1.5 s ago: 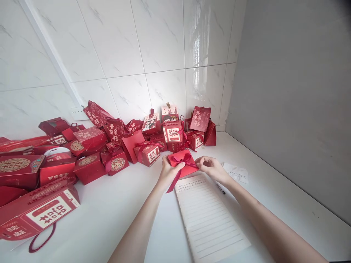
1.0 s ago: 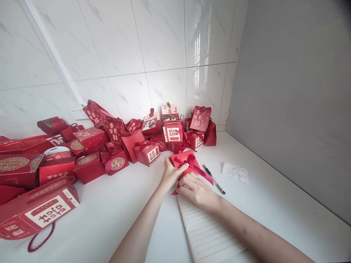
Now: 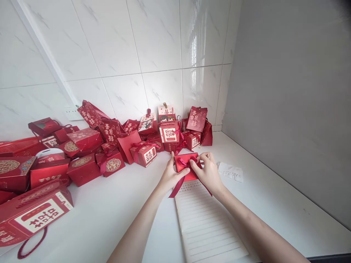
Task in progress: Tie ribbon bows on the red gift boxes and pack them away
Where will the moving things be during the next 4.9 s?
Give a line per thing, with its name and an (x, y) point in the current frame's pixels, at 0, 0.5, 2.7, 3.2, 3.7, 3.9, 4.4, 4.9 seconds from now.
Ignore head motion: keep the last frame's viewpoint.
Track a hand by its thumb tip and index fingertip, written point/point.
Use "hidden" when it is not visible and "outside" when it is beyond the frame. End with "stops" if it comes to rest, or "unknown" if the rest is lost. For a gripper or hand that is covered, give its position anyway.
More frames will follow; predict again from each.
red gift box with satin bow and gold medallion: (187, 166) (184, 169) (188, 167) (186, 166) (185, 165) (184, 165) (185, 165) (180, 164)
left hand: (189, 169)/(177, 152) (175, 159)/(170, 163) (179, 166)/(176, 168) unknown

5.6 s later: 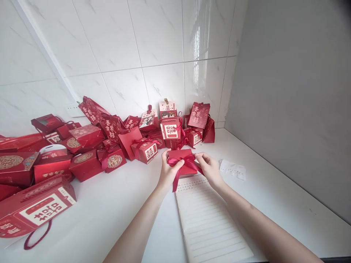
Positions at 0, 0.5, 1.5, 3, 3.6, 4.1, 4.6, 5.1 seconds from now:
red gift box with satin bow and gold medallion: (182, 163) (177, 159) (177, 157) (184, 162) (185, 160) (185, 160) (184, 161) (181, 160)
left hand: (182, 157)/(171, 148) (179, 156)/(167, 147) (178, 156)/(167, 147) (174, 154)/(172, 163) (174, 152)/(172, 161) (172, 152)/(172, 161) (171, 153)/(170, 162) (183, 157)/(168, 148)
right hand: (195, 151)/(194, 157) (188, 164)/(197, 170) (193, 166)/(201, 170) (192, 153)/(199, 162) (195, 153)/(200, 160) (196, 152)/(201, 159) (197, 152)/(201, 161) (193, 153)/(196, 160)

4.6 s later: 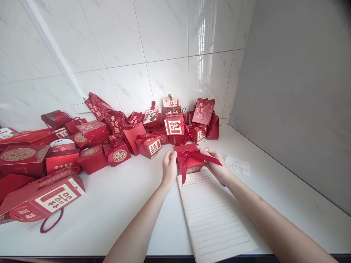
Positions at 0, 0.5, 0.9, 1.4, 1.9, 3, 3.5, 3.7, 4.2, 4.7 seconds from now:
left hand: (176, 151)/(174, 159) (187, 155)/(173, 146) (191, 158)/(173, 143) (192, 161)/(175, 143) (188, 155)/(177, 145) (188, 155)/(177, 146) (186, 154)/(174, 145) (186, 154)/(174, 145) (185, 157)/(174, 145) (183, 159)/(175, 143)
right hand: (201, 150)/(205, 158) (197, 151)/(201, 158) (203, 145)/(201, 154) (199, 149)/(201, 154) (200, 149)/(199, 155) (202, 147)/(199, 156) (193, 160)/(198, 155) (194, 161)/(198, 155) (199, 166)/(197, 148) (199, 164)/(197, 146)

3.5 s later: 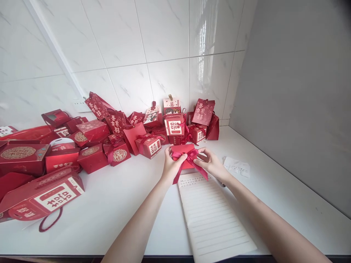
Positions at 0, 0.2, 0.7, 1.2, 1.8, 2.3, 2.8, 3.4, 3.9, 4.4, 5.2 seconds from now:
red gift box with satin bow and gold medallion: (184, 157) (184, 157) (185, 156) (185, 157) (187, 155) (188, 156) (188, 156) (189, 155) (188, 155) (188, 150) (191, 156)
left hand: (186, 153)/(174, 144) (186, 153)/(174, 144) (185, 156)/(174, 144) (183, 159)/(175, 143) (186, 163)/(175, 142) (187, 165)/(175, 142) (186, 165)/(175, 142) (185, 167)/(176, 141) (180, 160)/(181, 143) (186, 158)/(185, 159) (174, 147)/(175, 143)
right hand: (193, 159)/(197, 155) (194, 161)/(197, 154) (199, 165)/(197, 148) (199, 164)/(197, 145) (198, 162)/(197, 145) (197, 158)/(198, 145) (198, 158)/(198, 146) (196, 165)/(195, 143) (193, 169)/(196, 142) (190, 165)/(202, 137) (199, 148)/(188, 156)

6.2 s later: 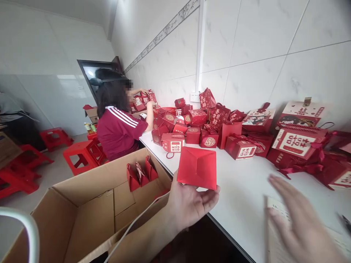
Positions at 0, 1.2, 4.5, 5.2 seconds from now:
red gift box with satin bow and gold medallion: (197, 169) (136, 199) hidden hidden
left hand: (190, 168)/(208, 175) (135, 213)/(150, 191) unknown
right hand: (257, 216)/(262, 181) (251, 245)/(247, 226) unknown

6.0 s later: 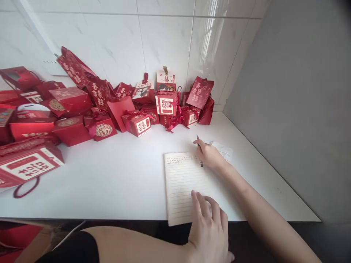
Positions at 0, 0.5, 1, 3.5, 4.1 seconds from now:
black and clear pen: (200, 151) (200, 151) (208, 148) (216, 161) (216, 161)
red gift box with white double-happiness panel and cord handle: (167, 104) (167, 104) (167, 104) (165, 98) (171, 116)
left hand: (237, 252)/(219, 204) (225, 218)/(227, 205) (208, 211)/(210, 205) (172, 103)/(158, 93) (158, 116)/(160, 118)
right hand: (200, 148)/(193, 144) (196, 142)/(189, 151) (189, 152)/(198, 157) (203, 139)/(198, 141) (197, 140)/(194, 141)

